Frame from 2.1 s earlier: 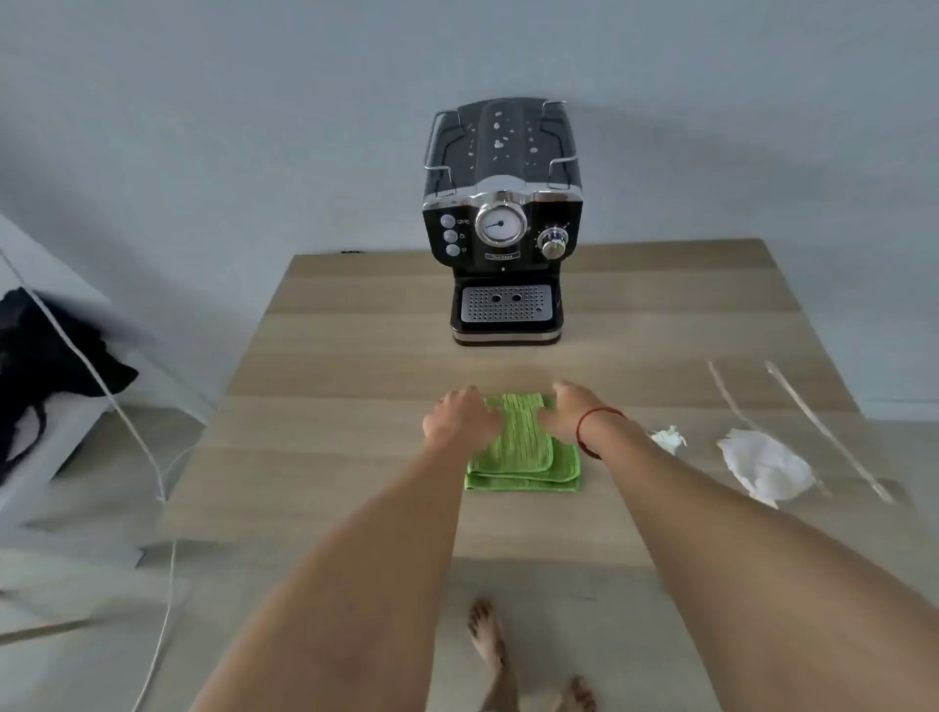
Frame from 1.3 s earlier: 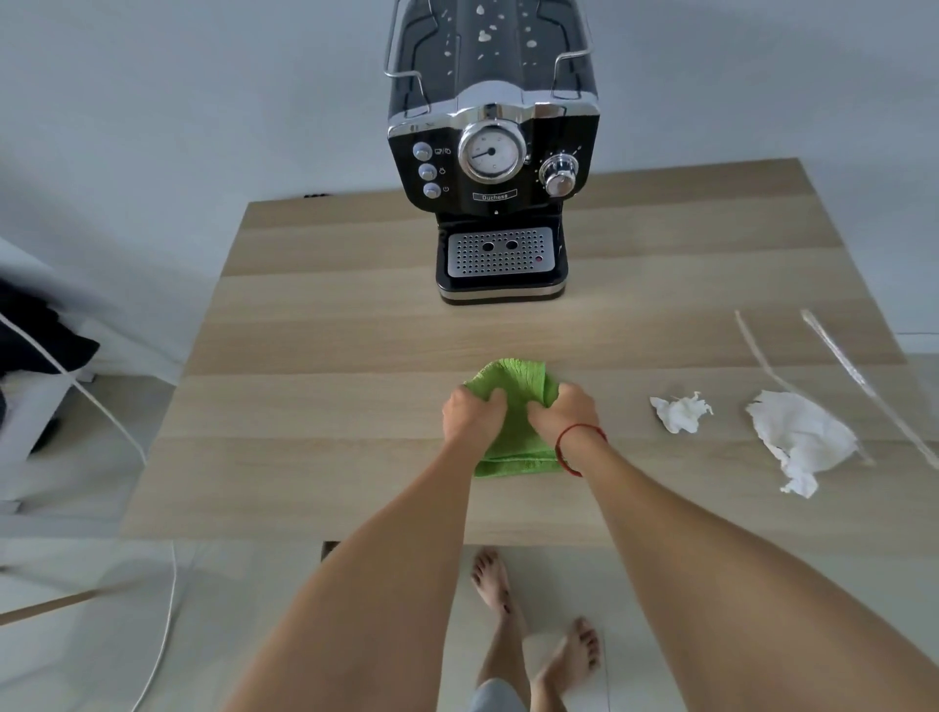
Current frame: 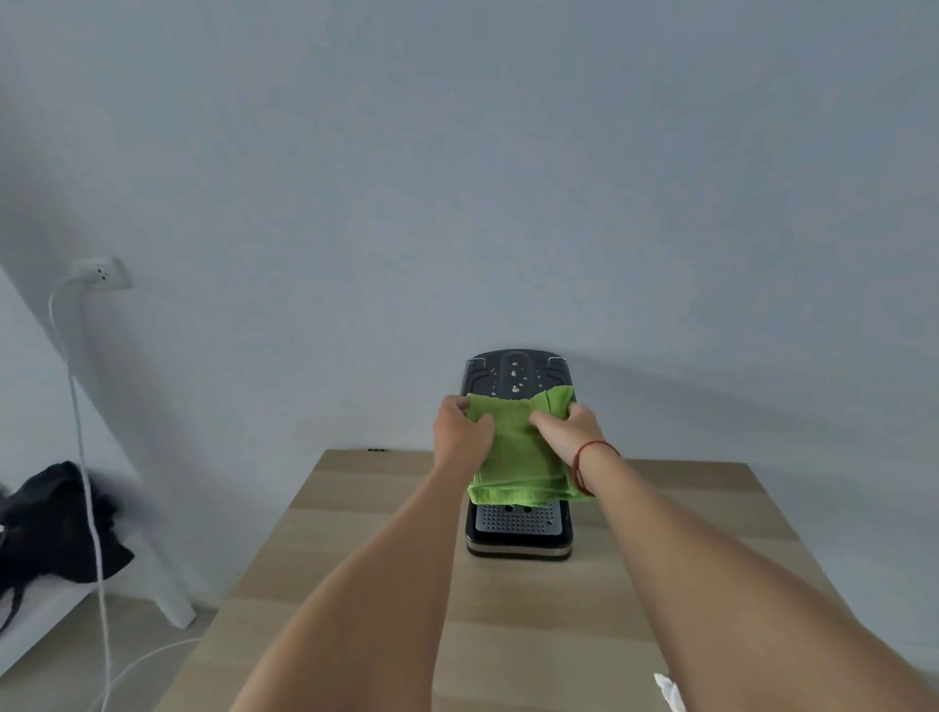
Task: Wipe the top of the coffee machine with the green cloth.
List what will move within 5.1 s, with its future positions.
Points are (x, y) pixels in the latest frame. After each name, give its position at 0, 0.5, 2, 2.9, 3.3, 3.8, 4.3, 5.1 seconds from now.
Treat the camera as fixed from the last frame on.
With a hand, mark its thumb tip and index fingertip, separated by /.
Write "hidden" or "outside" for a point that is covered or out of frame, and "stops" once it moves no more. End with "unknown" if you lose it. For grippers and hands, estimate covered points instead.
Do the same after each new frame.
green cloth: (519, 448) (538, 401) (542, 384) (542, 365) (542, 374) (548, 393) (542, 366) (551, 389)
left hand: (482, 416)/(469, 401) (514, 376)/(506, 364) (464, 362)/(470, 375) (466, 367)/(472, 375) (460, 372)/(470, 377) (472, 367)/(470, 378) stops
right hand: (534, 418)/(538, 420) (568, 379)/(573, 363) (511, 369)/(515, 352) (511, 349)/(507, 345) (507, 361)/(510, 350) (515, 376)/(522, 360) (509, 351)/(511, 343) (520, 372)/(543, 364)

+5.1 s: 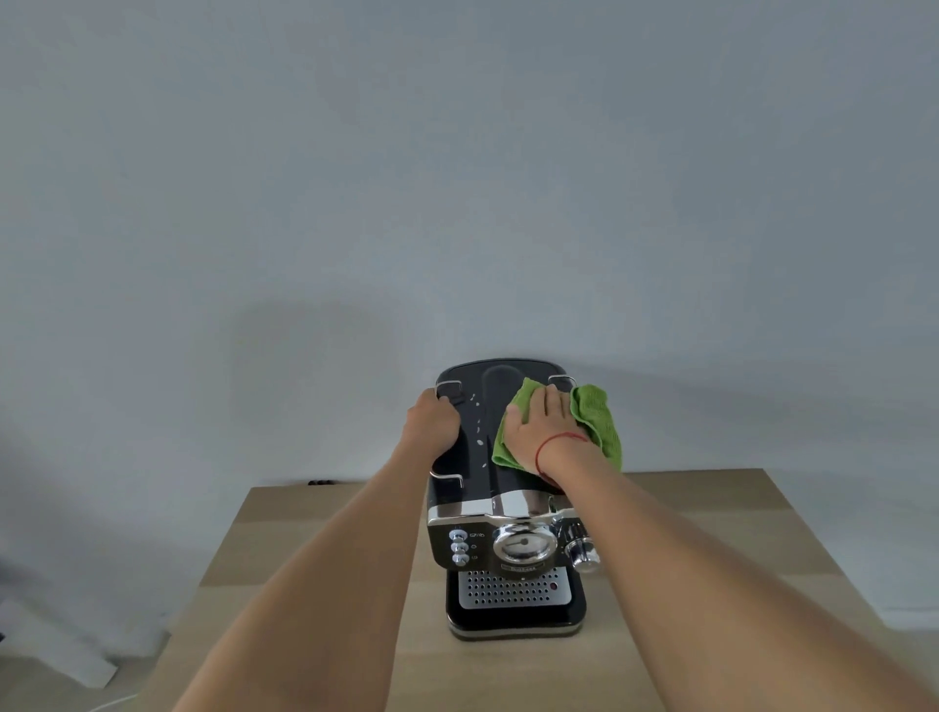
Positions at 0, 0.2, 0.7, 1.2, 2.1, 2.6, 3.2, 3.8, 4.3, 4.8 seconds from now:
green cloth: (558, 426) (555, 414) (555, 431) (544, 391) (551, 423) (545, 396) (553, 441) (542, 440) (521, 433) (505, 403)
left hand: (441, 398)/(439, 404) (441, 396)/(439, 403) (440, 403)/(440, 408) (441, 400)/(441, 398) (441, 406)/(453, 408) (440, 402)/(445, 403) (442, 405)/(437, 403) (570, 416)/(547, 391) (515, 416)/(488, 390) (516, 378)/(488, 356)
right hand: (515, 406)/(542, 387) (520, 392)/(546, 376) (508, 417)/(520, 390) (499, 370)/(504, 362) (508, 406)/(522, 378) (499, 377)/(504, 356) (498, 430)/(510, 396) (621, 403)/(610, 405) (571, 381)/(565, 387) (571, 374)/(566, 365)

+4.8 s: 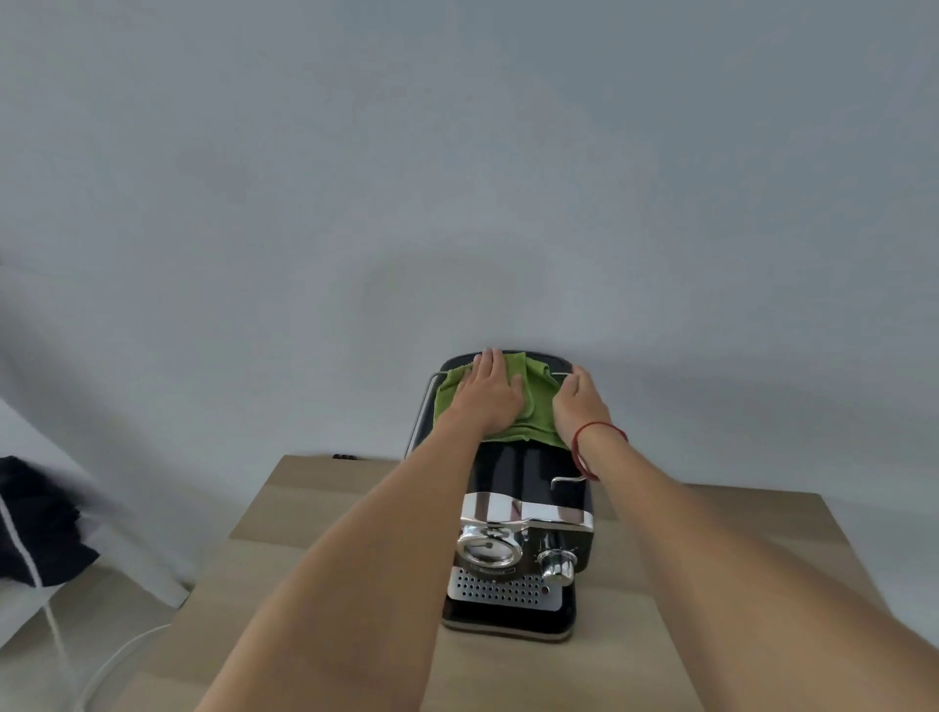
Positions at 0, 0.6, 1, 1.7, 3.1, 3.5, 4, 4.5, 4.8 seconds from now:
green cloth: (503, 399) (506, 399) (488, 436) (482, 403) (416, 511) (443, 512) (436, 484) (482, 521) (479, 486)
left hand: (515, 374)/(491, 349) (539, 386)/(529, 356) (515, 424)/(444, 401) (506, 385)/(436, 376) (417, 528)/(404, 485) (455, 530)/(452, 490) (429, 485)/(430, 481) (493, 512)/(484, 508) (514, 471)/(486, 429)
right hand: (574, 374)/(575, 363) (582, 379)/(577, 392) (578, 382)/(577, 408) (579, 380)/(574, 401) (576, 434)/(581, 423) (577, 433)/(582, 425) (582, 426)/(577, 429) stops

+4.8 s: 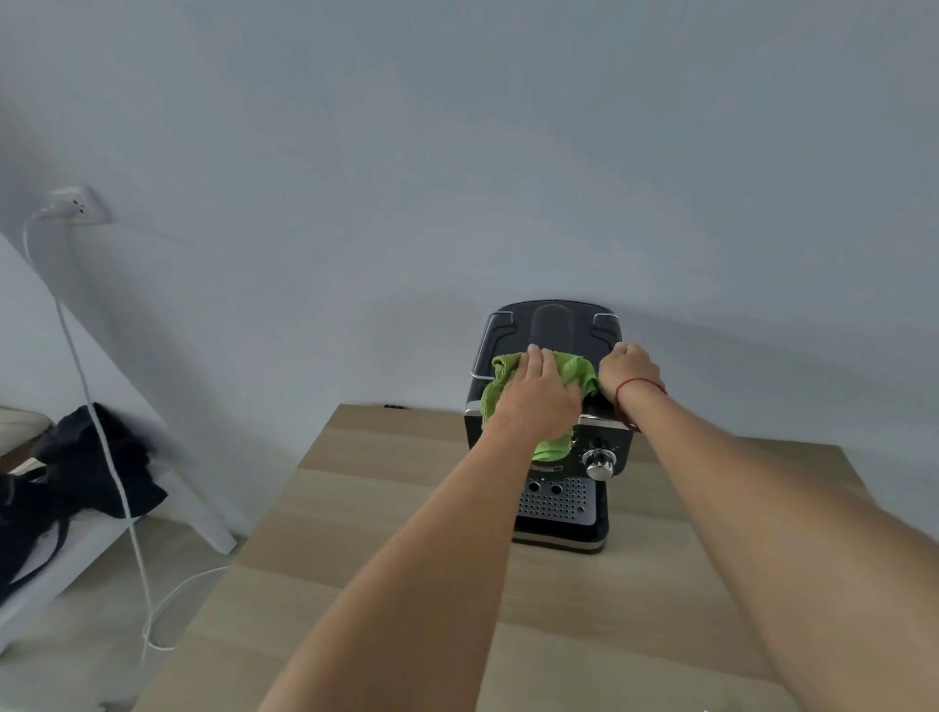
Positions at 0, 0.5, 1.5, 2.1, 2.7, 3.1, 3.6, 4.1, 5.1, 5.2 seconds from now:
green cloth: (537, 396) (545, 343) (552, 322) (525, 309) (582, 322) (571, 334) (578, 326) (574, 320) (557, 337) (556, 339)
left hand: (569, 380)/(542, 352) (577, 327)/(552, 300) (582, 307)/(576, 295) (529, 308)/(509, 307) (620, 295)/(613, 323) (588, 290)/(594, 317) (603, 296)/(596, 314) (586, 303)/(593, 307) (595, 353)/(567, 322) (591, 354)/(564, 319)
right hand: (622, 348)/(620, 357) (624, 319)/(623, 345) (627, 322)/(621, 356) stops

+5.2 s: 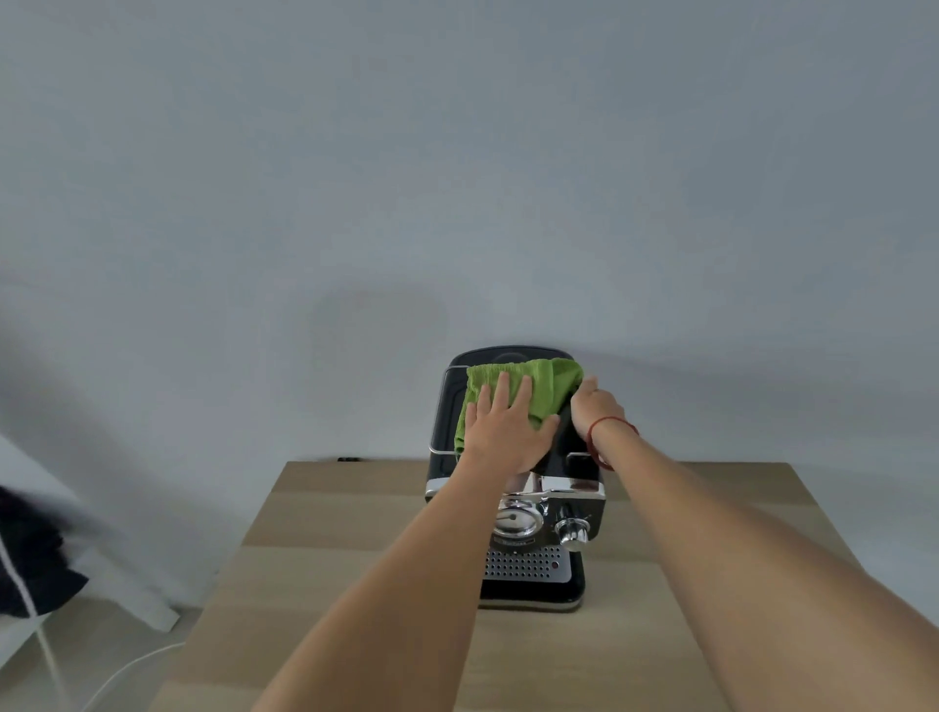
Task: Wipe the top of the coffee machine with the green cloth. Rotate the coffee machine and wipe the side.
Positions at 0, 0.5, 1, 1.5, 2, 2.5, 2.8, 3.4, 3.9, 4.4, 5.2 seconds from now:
green cloth: (518, 396) (517, 356) (517, 423) (510, 423) (522, 416) (519, 443) (519, 442) (510, 544) outside outside outside
left hand: (555, 413)/(525, 373) (535, 358)/(525, 332) (536, 444)/(528, 406) (530, 445)/(513, 409) (544, 433)/(538, 405) (487, 419)/(478, 429) (496, 397)/(482, 407) (449, 487)/(461, 493) outside outside outside
right hand: (593, 377)/(589, 406) (592, 373)/(587, 401) (593, 423)/(587, 422) (595, 431)/(578, 448) (593, 425)/(579, 440) (551, 407)/(567, 428) (540, 413)/(557, 407) (502, 513)/(501, 538) outside outside outside

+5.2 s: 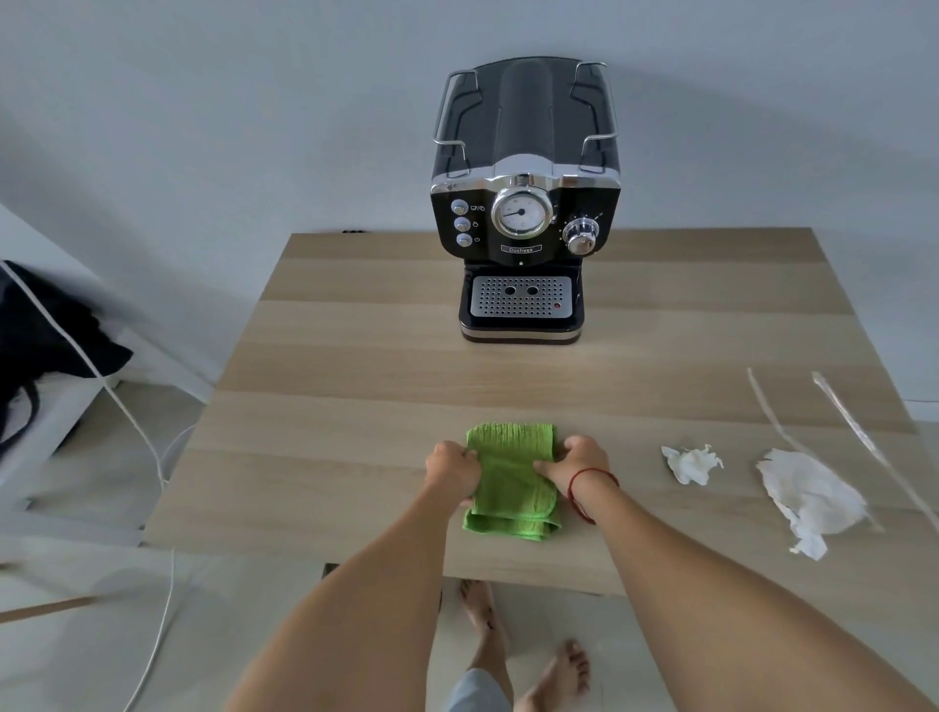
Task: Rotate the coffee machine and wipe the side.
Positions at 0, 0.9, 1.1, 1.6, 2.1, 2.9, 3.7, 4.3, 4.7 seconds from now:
green cloth: (512, 479) (519, 454) (519, 454) (519, 454) (519, 454) (519, 454) hidden hidden hidden
black coffee machine: (525, 200) (525, 200) (527, 202) (529, 203) (542, 198) (539, 190) (526, 165) (501, 154) (500, 156)
left hand: (466, 452)/(473, 470) (461, 147)/(414, 153) (484, 151)/(447, 164) (455, 136)/(441, 150) (491, 112)/(437, 124) (471, 93)/(458, 126) (457, 82)/(450, 109) (422, 67)/(429, 67) (431, 80)/(405, 64)
right hand: (532, 462)/(557, 449) (640, 124)/(641, 137) (601, 100)/(609, 116) (607, 134)/(586, 137) (618, 90)/(644, 84) (624, 100)/(623, 129) (600, 84)/(603, 108) (501, 79)/(528, 62) (502, 91)/(534, 74)

